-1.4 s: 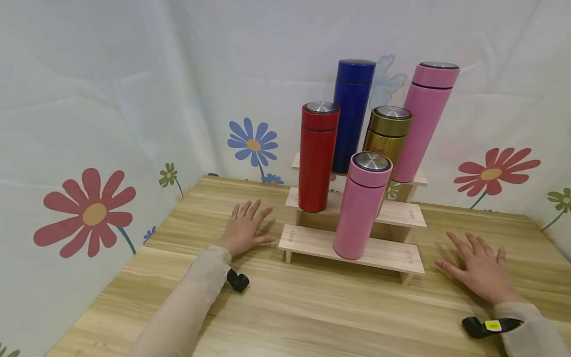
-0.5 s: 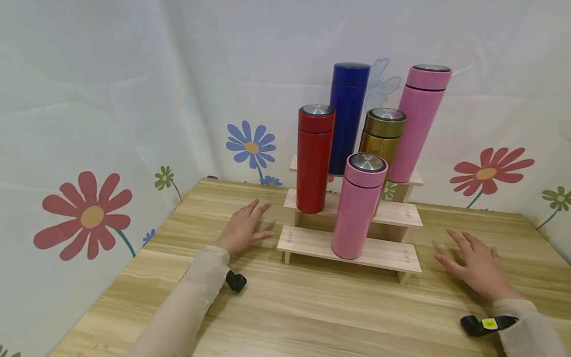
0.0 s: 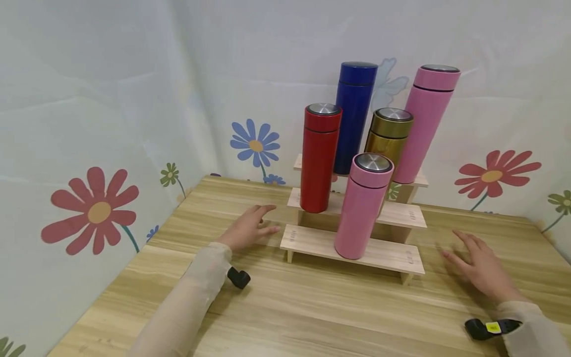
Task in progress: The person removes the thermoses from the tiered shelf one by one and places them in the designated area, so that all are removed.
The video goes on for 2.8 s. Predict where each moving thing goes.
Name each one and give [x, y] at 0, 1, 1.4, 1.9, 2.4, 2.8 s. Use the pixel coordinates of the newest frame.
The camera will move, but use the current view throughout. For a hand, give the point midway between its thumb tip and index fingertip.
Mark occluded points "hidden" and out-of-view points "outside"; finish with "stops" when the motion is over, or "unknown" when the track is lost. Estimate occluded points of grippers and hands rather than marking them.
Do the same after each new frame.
left hand: [273, 216] [281, 223] [283, 226] [284, 230] stops
right hand: [438, 238] [454, 209] [467, 185] [484, 144] [485, 101] [461, 85]

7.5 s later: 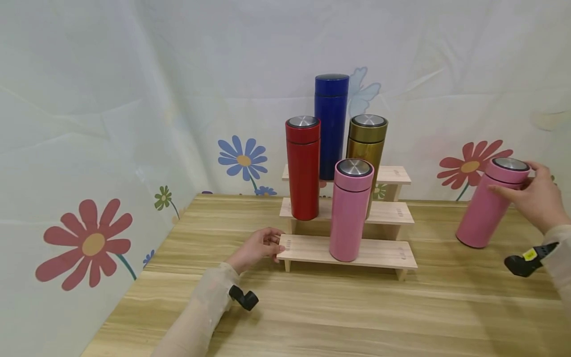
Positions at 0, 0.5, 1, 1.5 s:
right hand: [500, 171] [506, 169] [527, 130] [514, 66]

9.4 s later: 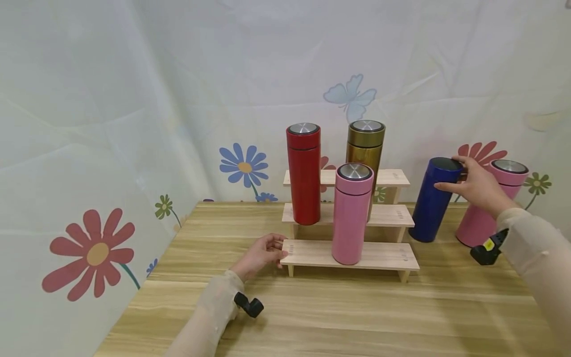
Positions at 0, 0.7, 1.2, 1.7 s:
right hand: [434, 170] [439, 154] [433, 126] [396, 115]

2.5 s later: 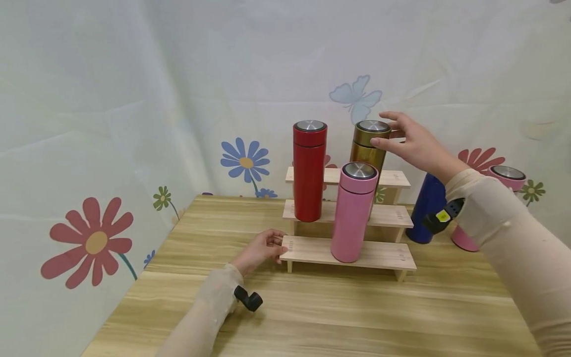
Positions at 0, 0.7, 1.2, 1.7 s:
gold thermos: [368, 163] [368, 163] [370, 162] [382, 162]

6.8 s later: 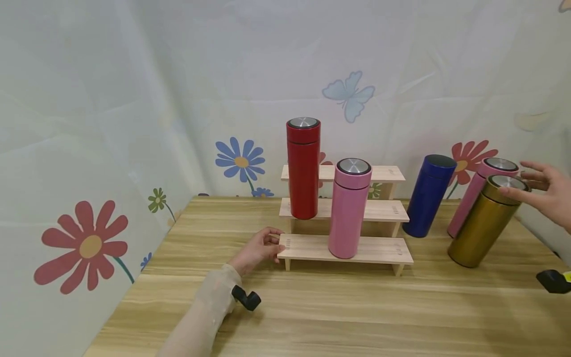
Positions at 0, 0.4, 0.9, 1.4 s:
right hand: [502, 171] [518, 144] [501, 114] [467, 90]

